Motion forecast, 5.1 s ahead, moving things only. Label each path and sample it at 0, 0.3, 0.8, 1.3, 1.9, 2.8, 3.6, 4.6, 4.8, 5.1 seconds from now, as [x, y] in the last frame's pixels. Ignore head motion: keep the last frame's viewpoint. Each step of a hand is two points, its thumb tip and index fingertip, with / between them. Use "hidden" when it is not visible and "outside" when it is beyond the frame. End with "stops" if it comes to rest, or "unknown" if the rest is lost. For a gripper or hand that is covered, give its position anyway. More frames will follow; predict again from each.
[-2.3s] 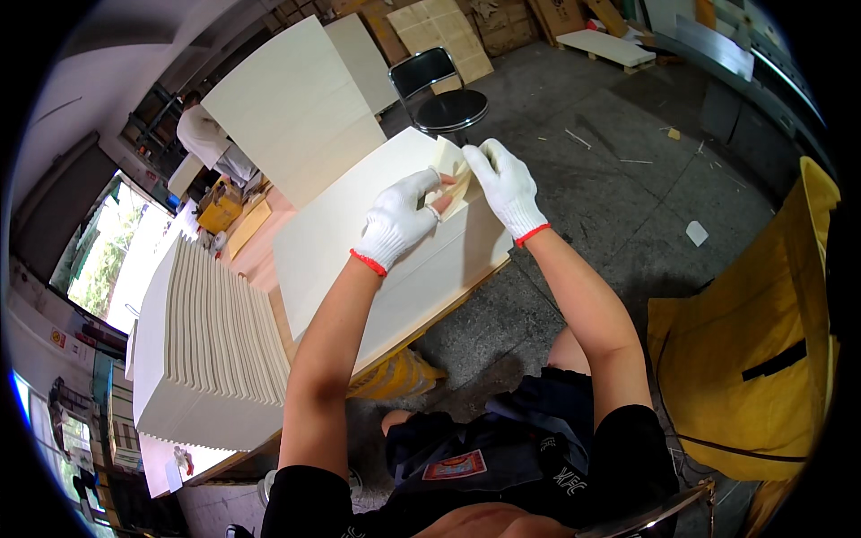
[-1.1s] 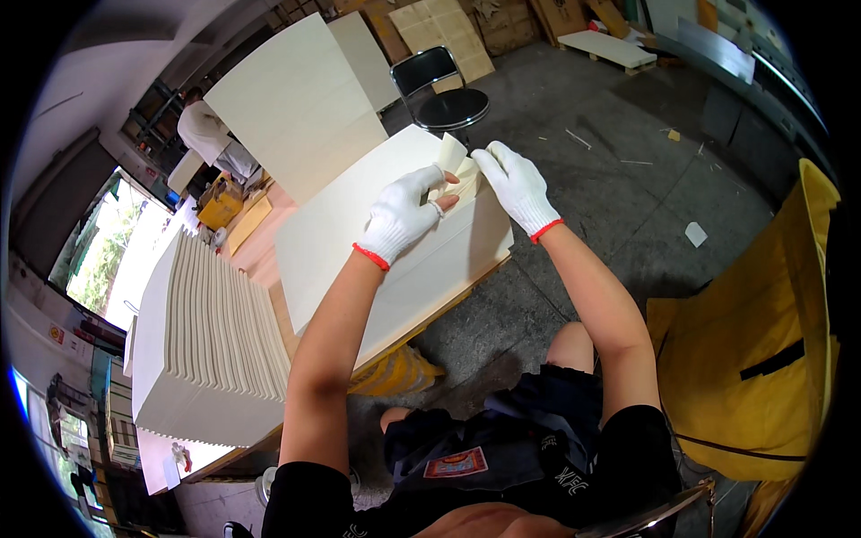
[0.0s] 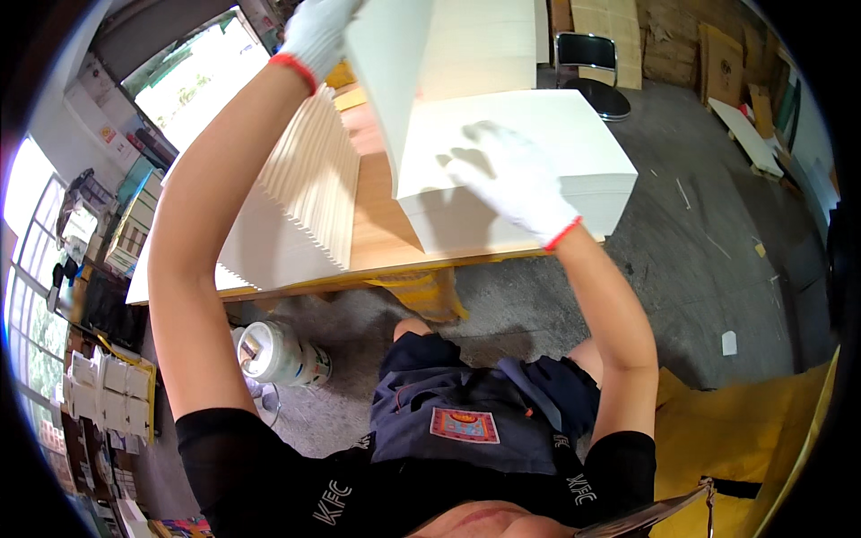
batch of white paper sheets: [390, 67] [340, 80] [322, 40] [328, 7] [254, 129] [247, 136] stops
left hand: outside/[355, 0] [264, 45]/[266, 54] [252, 15]/[262, 18] [165, 90]/[162, 71] [189, 180]/[190, 182] [183, 208]/[181, 202] [182, 211]/[180, 205] [181, 214]/[180, 207] stops
right hand: [455, 175]/[481, 137] [393, 216]/[417, 163] [366, 119]/[381, 58] outside [266, 116]/[298, 96] [258, 159]/[259, 148] [262, 163]/[260, 154] [258, 167]/[255, 161] stops

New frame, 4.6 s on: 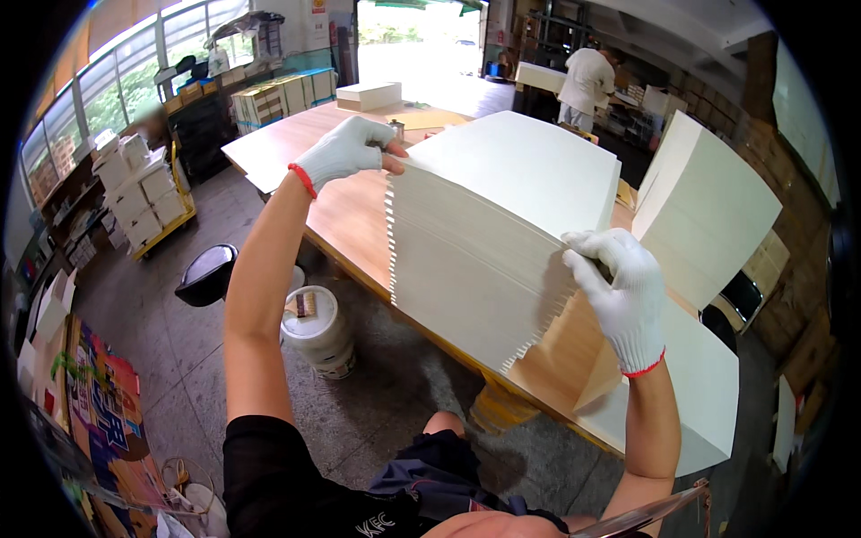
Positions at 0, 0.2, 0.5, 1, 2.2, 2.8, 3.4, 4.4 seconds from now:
batch of white paper sheets: [511, 165] [514, 165] [514, 162] [523, 145] stops
batch of white paper sheets: [683, 374] [683, 374] [683, 374] [683, 374] [702, 370] stops
left hand: [399, 171]/[399, 159] [395, 170]/[395, 159] [390, 167]/[391, 158] [452, 118]/[469, 113] [707, 426]/[717, 414] [714, 422]/[726, 411] [716, 423]/[727, 411] [712, 426]/[720, 415]
right hand: [575, 259]/[575, 248] [574, 260]/[574, 248] [566, 258]/[570, 244] [624, 382]/[648, 344] [744, 425]/[724, 434] stops

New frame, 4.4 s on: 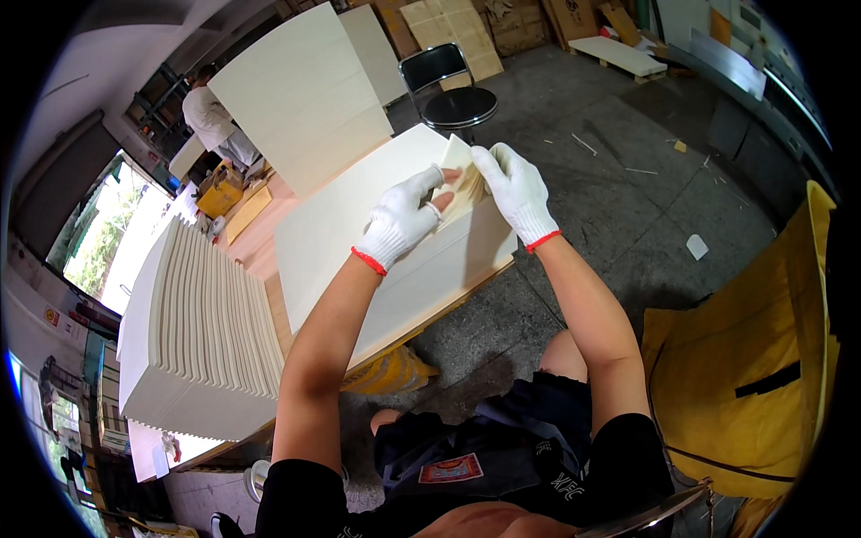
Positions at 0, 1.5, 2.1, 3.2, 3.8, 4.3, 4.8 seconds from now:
batch of white paper sheets: [358, 207] [358, 204] [359, 203] [358, 203] [358, 205] [328, 197] [208, 213]
left hand: [453, 198]/[452, 178] [438, 191]/[452, 178] [455, 206]/[451, 182] [449, 203]/[450, 183] [452, 210]/[453, 183] [390, 160]/[369, 159] [146, 215]/[148, 221]
right hand: [476, 151]/[487, 172] [483, 175]/[500, 169] [485, 151]/[493, 172] [479, 153]/[487, 170] [477, 154]/[487, 170] [413, 199]/[428, 175] [308, 339]/[303, 284]

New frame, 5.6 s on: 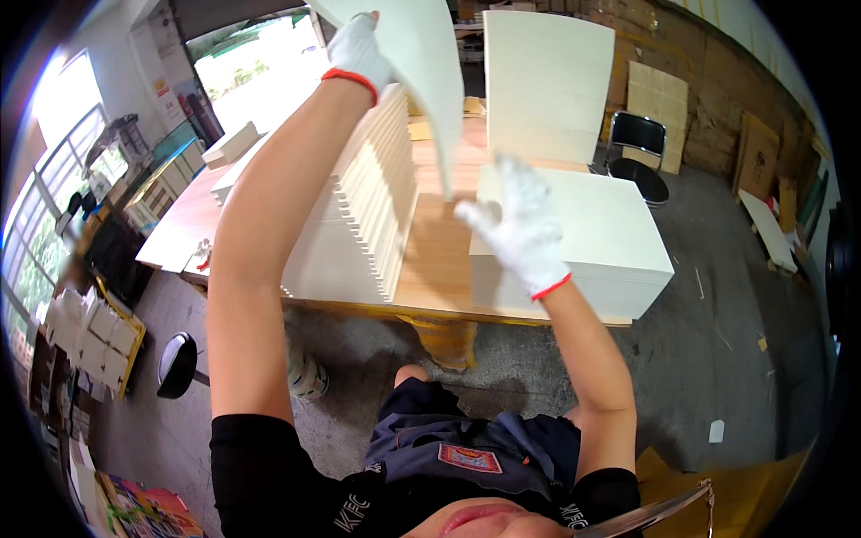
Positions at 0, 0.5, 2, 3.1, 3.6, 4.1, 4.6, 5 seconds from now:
batch of white paper sheets: [417, 61] [517, 46] [301, 140] [306, 141] [306, 140] [317, 121] stops
left hand: [372, 15]/[373, 13] [371, 23]/outside [231, 192]/[233, 176] [231, 191]/[233, 178] [231, 193]/[234, 181] [273, 153]/[269, 128] [595, 246]/[607, 234] [624, 240]/[638, 234]
right hand: [461, 213]/[505, 153] [590, 86]/[600, 56] [340, 169]/[347, 153] [342, 171]/[346, 160] [341, 175]/[342, 164] [449, 241]/[449, 203] [656, 253]/[669, 263] [669, 232]/[658, 254]

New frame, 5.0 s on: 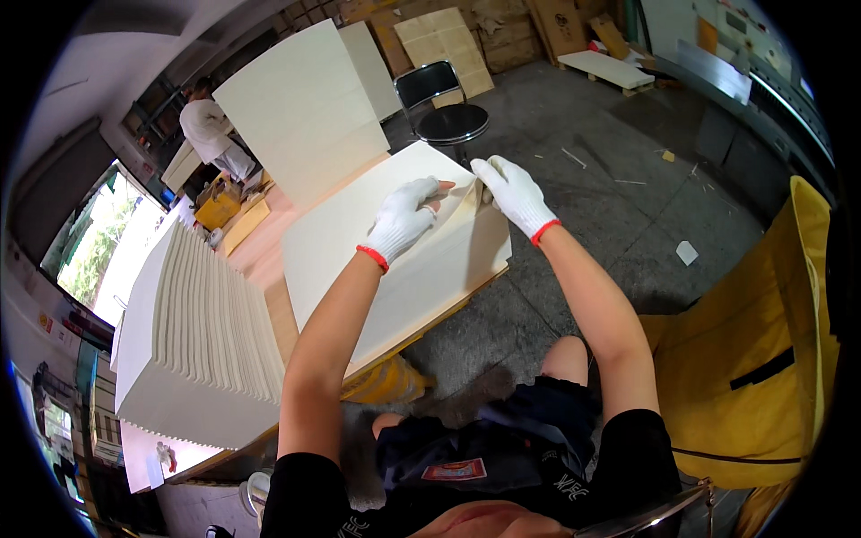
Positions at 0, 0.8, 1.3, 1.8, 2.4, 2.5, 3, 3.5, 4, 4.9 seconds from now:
left hand: [439, 204]/[451, 186] [446, 202]/[449, 177] [451, 215]/[452, 191] stops

